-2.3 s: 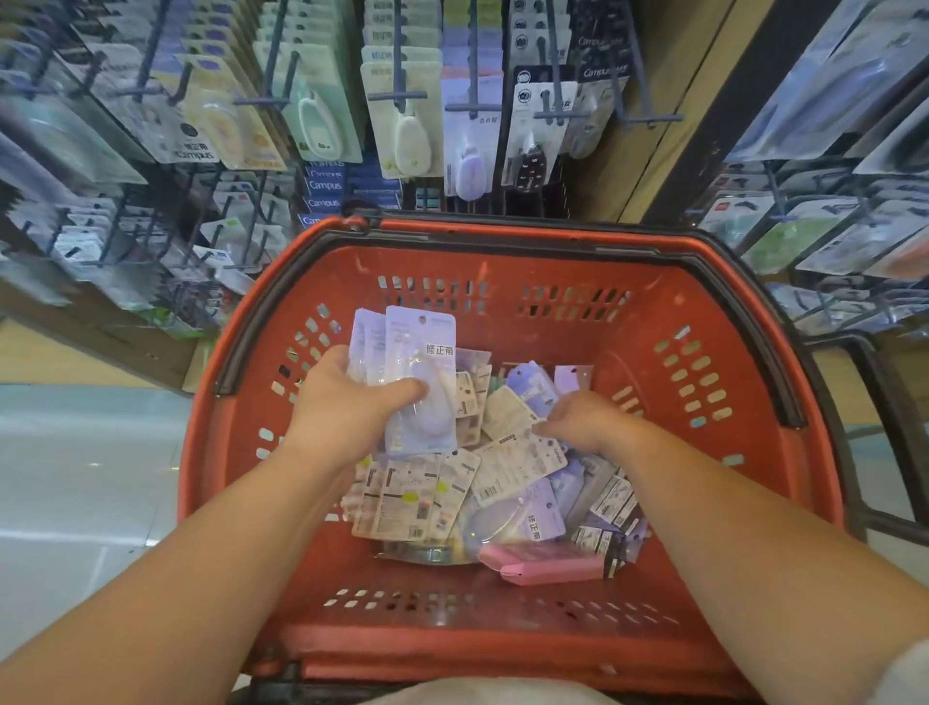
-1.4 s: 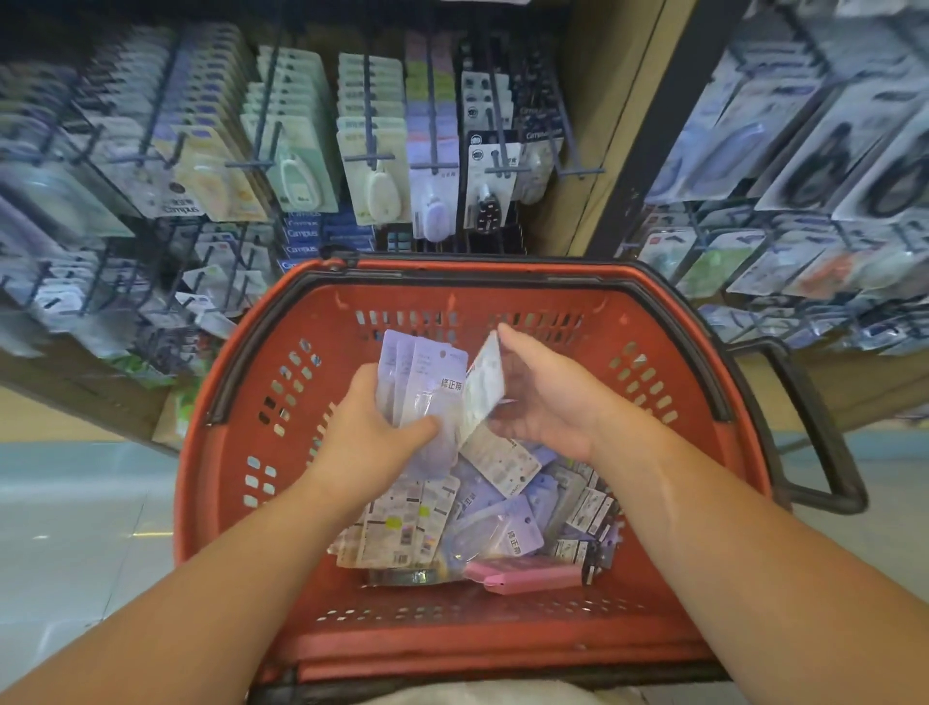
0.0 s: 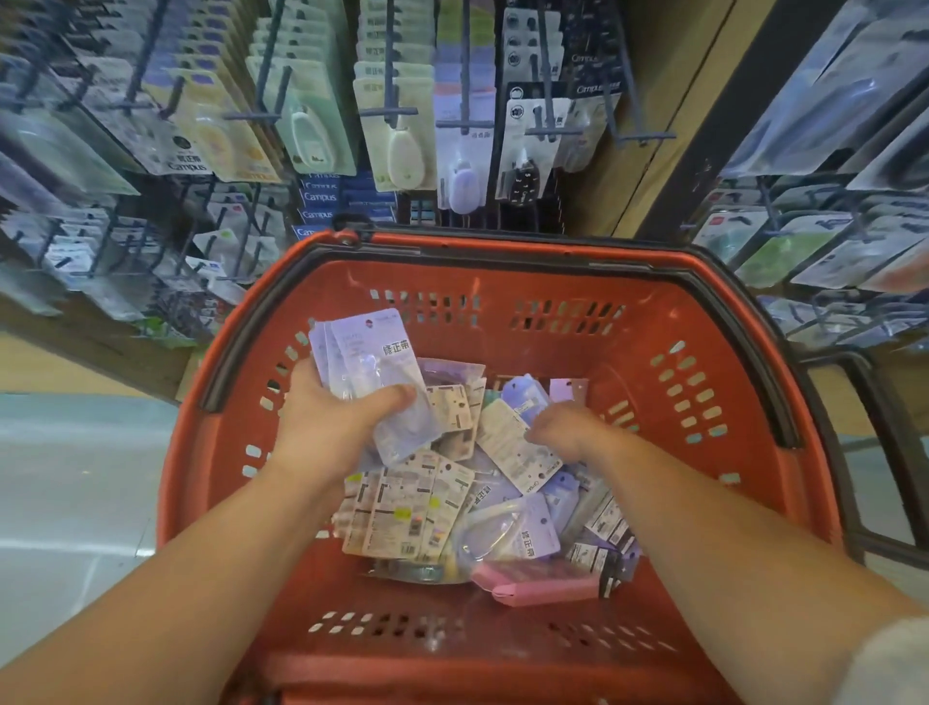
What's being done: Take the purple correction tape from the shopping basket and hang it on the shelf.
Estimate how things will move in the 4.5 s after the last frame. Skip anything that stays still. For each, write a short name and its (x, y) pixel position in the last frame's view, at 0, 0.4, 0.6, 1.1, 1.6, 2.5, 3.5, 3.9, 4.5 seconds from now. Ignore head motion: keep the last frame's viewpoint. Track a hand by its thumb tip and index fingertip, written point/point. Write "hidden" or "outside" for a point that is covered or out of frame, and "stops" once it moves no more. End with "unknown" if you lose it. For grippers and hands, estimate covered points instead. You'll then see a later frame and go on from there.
stack of purple correction tape packs: (356, 385) (362, 392) (371, 389) (408, 390) (419, 418) (185, 432) (277, 409) (426, 375) (296, 376)
purple correction tape pack: (383, 384) (384, 388) (391, 386) (432, 393) (419, 409) hidden hidden hidden hidden
purple correction tape pack: (518, 445) (509, 449) (511, 448) (493, 373) (506, 423) (236, 415) (338, 414) (506, 394) (366, 383)
pink correction tape pack: hidden hidden hidden hidden hidden (410, 418) (446, 350) (540, 346) (496, 324)
left hand: (413, 394)/(374, 360) (410, 398)/(371, 360) (419, 395)/(379, 358) (461, 412)/(418, 353) (477, 442)/(458, 379) (271, 451)/(214, 378) (356, 439)/(276, 362) (498, 422)/(443, 352) (394, 421)/(333, 333)
right hand: (529, 433)/(542, 450) (507, 462)/(537, 444) (510, 441)/(531, 445) (505, 335)/(487, 356) (478, 402)/(484, 367) (417, 437)/(427, 411) (460, 300)/(471, 325) (575, 334)/(551, 301) (528, 308)/(509, 310)

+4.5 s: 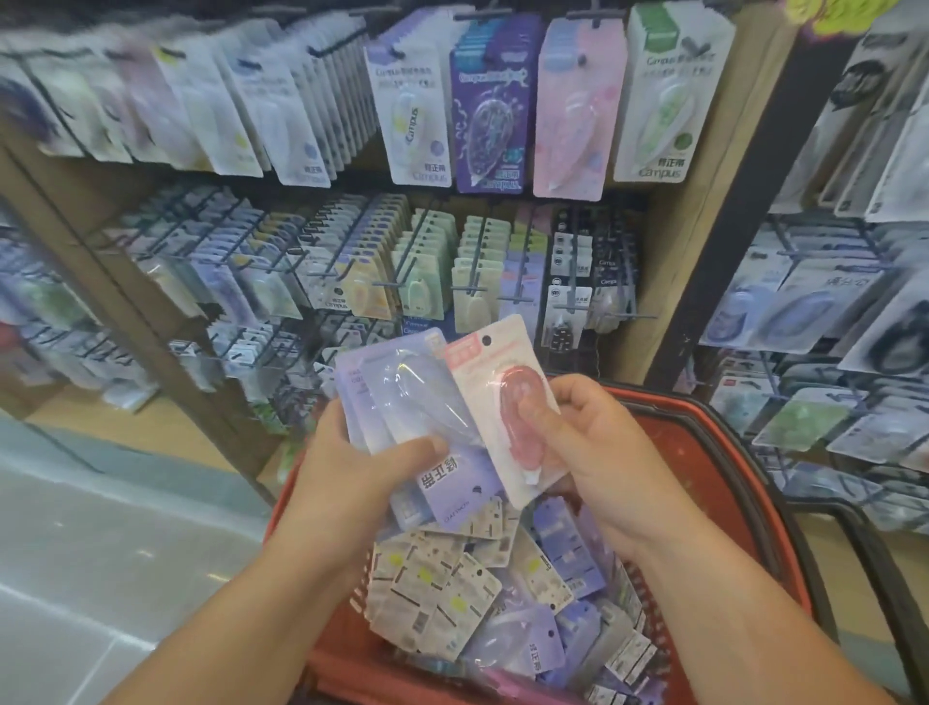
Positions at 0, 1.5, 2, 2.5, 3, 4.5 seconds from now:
stack of purple correction tape packs: (389, 424) outside outside outside outside outside
purple correction tape pack: (428, 429) outside outside outside outside outside
pink correction tape pack: (508, 410) outside outside outside outside outside
left hand: (439, 459)/(413, 406) outside outside outside outside outside
right hand: (521, 398)/(519, 406) outside outside outside outside outside

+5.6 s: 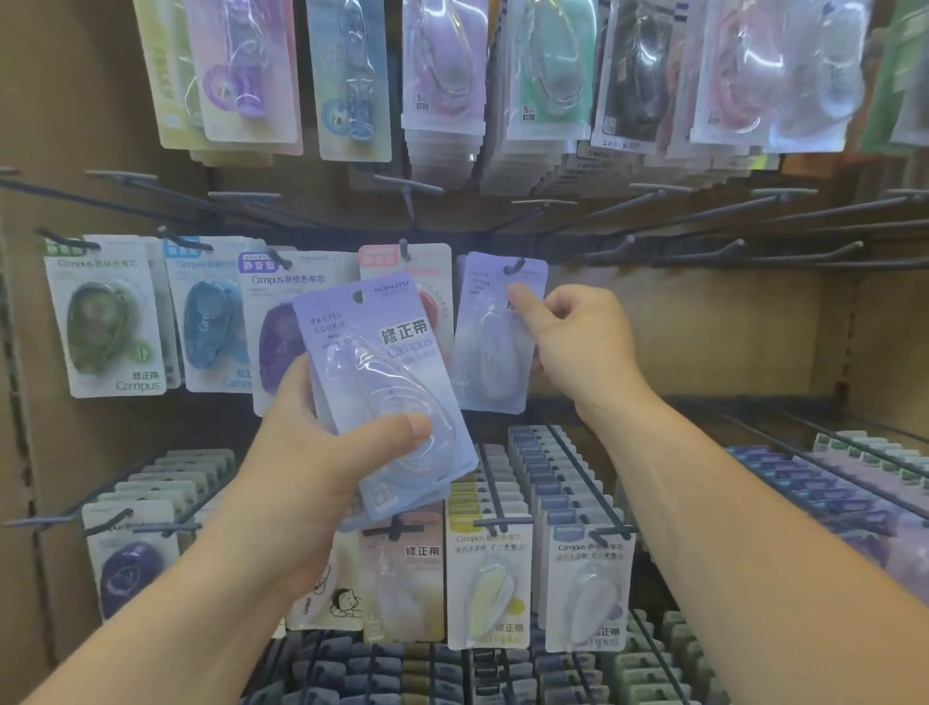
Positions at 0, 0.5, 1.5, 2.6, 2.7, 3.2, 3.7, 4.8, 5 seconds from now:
stack of purple correction tape packs: (377, 400) (426, 407) (414, 411) (402, 420) (410, 420) (411, 412) (399, 410) (423, 407) (446, 396)
purple correction tape pack: (389, 392) (449, 395) (522, 343) (509, 323) (509, 323) hidden hidden hidden hidden
purple correction tape pack: (498, 334) (519, 318) hidden hidden hidden hidden hidden hidden hidden
purple correction tape pack: hidden hidden (414, 410) (409, 420) (426, 416) (502, 376) (530, 337) (513, 335) (513, 335)
purple correction tape pack: hidden hidden hidden hidden hidden (411, 413) (403, 409) (429, 406) (475, 389)
left hand: (418, 444)/(384, 354) (497, 466)/(445, 361) (422, 411)/(413, 346) (421, 423)/(398, 355) (453, 433)/(410, 358) (475, 430)/(429, 342) (425, 429)/(393, 348) (445, 439)/(409, 352) (487, 420)/(450, 338)
right hand: (514, 282)/(531, 330) (457, 401)/(473, 398) (540, 344)/(535, 334) (467, 406)/(501, 368) (433, 463)/(460, 400) (511, 414)/(499, 382) (548, 352)/(541, 331) (545, 340)/(551, 345) (492, 410)/(492, 390)

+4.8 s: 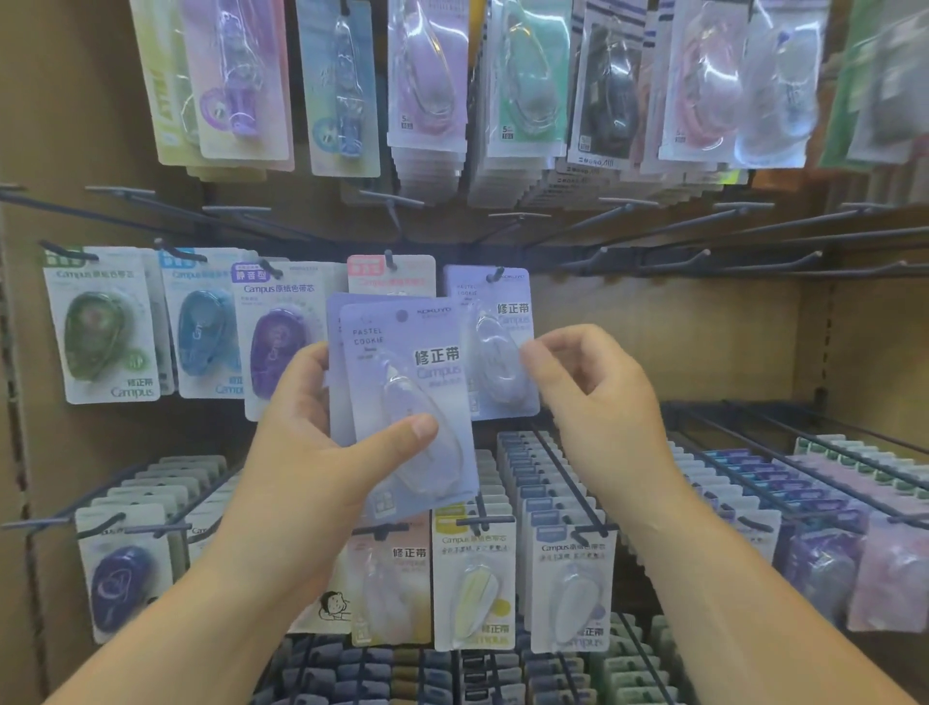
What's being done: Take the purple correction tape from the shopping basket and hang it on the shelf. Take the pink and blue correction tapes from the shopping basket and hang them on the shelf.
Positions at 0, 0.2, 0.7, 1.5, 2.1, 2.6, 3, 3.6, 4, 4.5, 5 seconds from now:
stack of purple correction tape packs: (402, 407) (424, 397) (458, 376) (474, 346) (449, 351) (449, 352) (452, 356) (455, 350) hidden hidden hidden
purple correction tape pack: (409, 407) (453, 390) (539, 363) (593, 362) (525, 339) (519, 343) (498, 343) (497, 349) (497, 349) hidden hidden
left hand: (425, 439)/(392, 356) (464, 420)/(431, 344) (480, 413)/(478, 373) (462, 353)/(471, 349) (440, 375)/(451, 385) (447, 378)/(456, 391) (435, 389)/(455, 410) (462, 499)/(444, 460) outside outside outside
right hand: (522, 345)/(529, 351) (468, 409)/(470, 392) (557, 378)/(542, 370) (611, 373)/(598, 360) (550, 340)/(537, 336) (540, 342)/(535, 350) (518, 349)/(523, 371) (629, 452)/(647, 472) outside outside outside

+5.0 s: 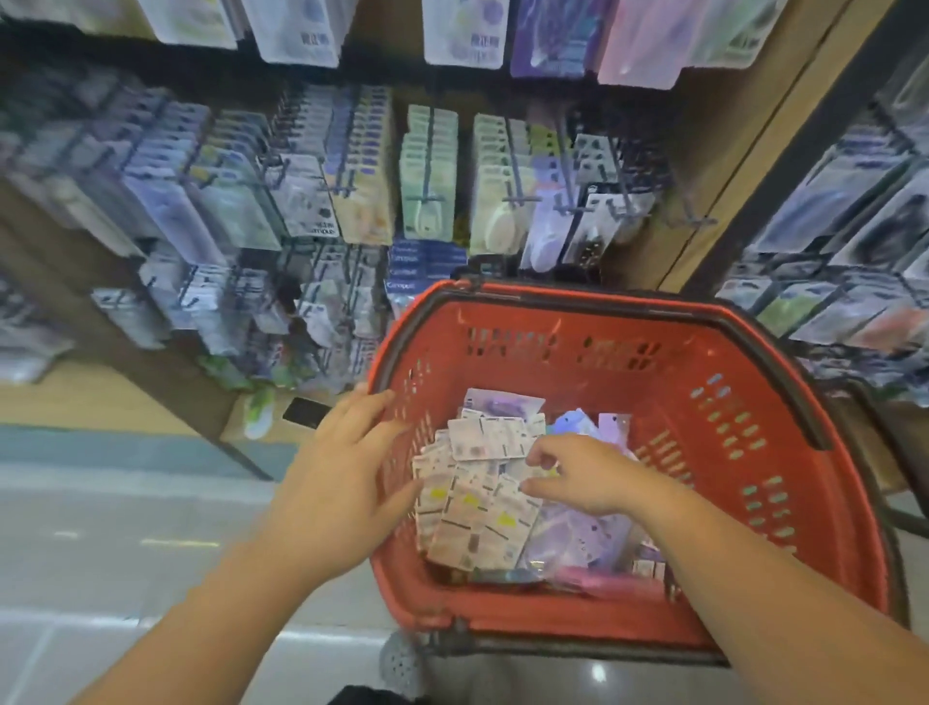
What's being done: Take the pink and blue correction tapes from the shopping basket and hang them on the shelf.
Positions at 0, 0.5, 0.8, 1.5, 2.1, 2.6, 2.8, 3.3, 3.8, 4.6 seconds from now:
pink correction tape pack: (488, 438) (488, 434) (490, 443) (502, 426) (426, 393) (402, 420) (431, 404) (493, 372) hidden hidden
pink correction tape pack: (462, 523) (462, 523) (462, 523) (462, 523) (462, 523) (470, 490) (499, 411) (518, 389) (434, 408) (488, 395)
blue correction tape pack: (504, 531) (504, 531) (504, 531) (504, 531) (504, 531) (504, 531) (504, 531) (504, 531) (504, 531) (530, 402)
left hand: (420, 483)/(400, 443) (412, 492)/(407, 441) (410, 489)/(400, 446) (511, 401)/(468, 347) (447, 421)/(426, 373) (425, 414)/(409, 389) (453, 386)/(445, 373) (521, 361)/(514, 361) (471, 413)/(443, 375) (518, 414)/(492, 368)
right hand: (520, 483)/(529, 463) (502, 457)/(499, 415) (499, 460)/(492, 431) (514, 439)/(511, 411) (489, 395)/(485, 405) (487, 469)/(504, 466) (519, 387)/(540, 390) (534, 386)/(532, 363) (521, 438)/(533, 451) (549, 375)/(562, 378)

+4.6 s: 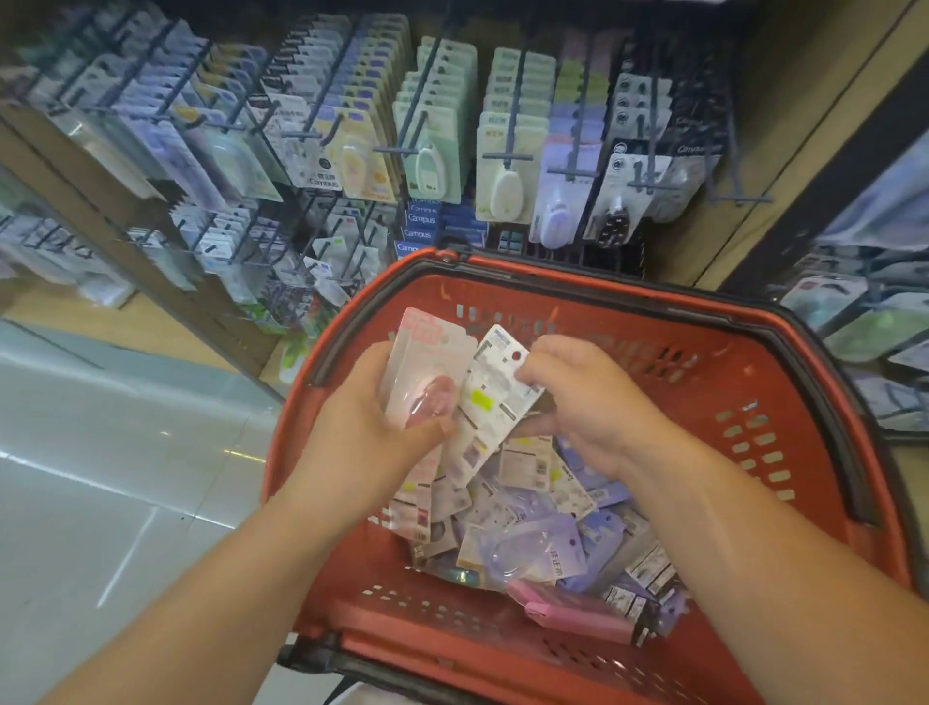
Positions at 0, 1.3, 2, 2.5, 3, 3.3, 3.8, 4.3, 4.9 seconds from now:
pink correction tape pack: (427, 390) (366, 396) (418, 360) (419, 340) (335, 363) hidden hidden hidden hidden
blue correction tape pack: (489, 403) (407, 428) (449, 428) (421, 426) (360, 415) (356, 412) (358, 411) (383, 368) (374, 382)
lilac correction tape pack: (536, 551) (535, 552) (512, 449) (475, 433) (416, 420) (408, 418) (413, 419) (450, 396) (427, 411)
blue correction tape pack: (525, 458) (525, 458) (525, 458) (525, 458) (525, 458) (521, 444) (516, 430) (569, 415) (515, 456)
left hand: (456, 417)/(434, 360) (435, 438)/(404, 388) (475, 438)/(460, 383) (483, 472)/(449, 384) (426, 449)/(372, 374) (420, 447)/(368, 378) (428, 442)/(373, 371) (459, 421)/(431, 355) (457, 431)/(428, 372)
right hand: (511, 375)/(521, 382) (550, 530)/(588, 534) (507, 385)/(515, 389) (460, 356)/(501, 367) (525, 438)/(540, 430) (525, 449)/(555, 468) (528, 436)/(534, 437) (522, 377)/(506, 385) (513, 377)/(492, 388)

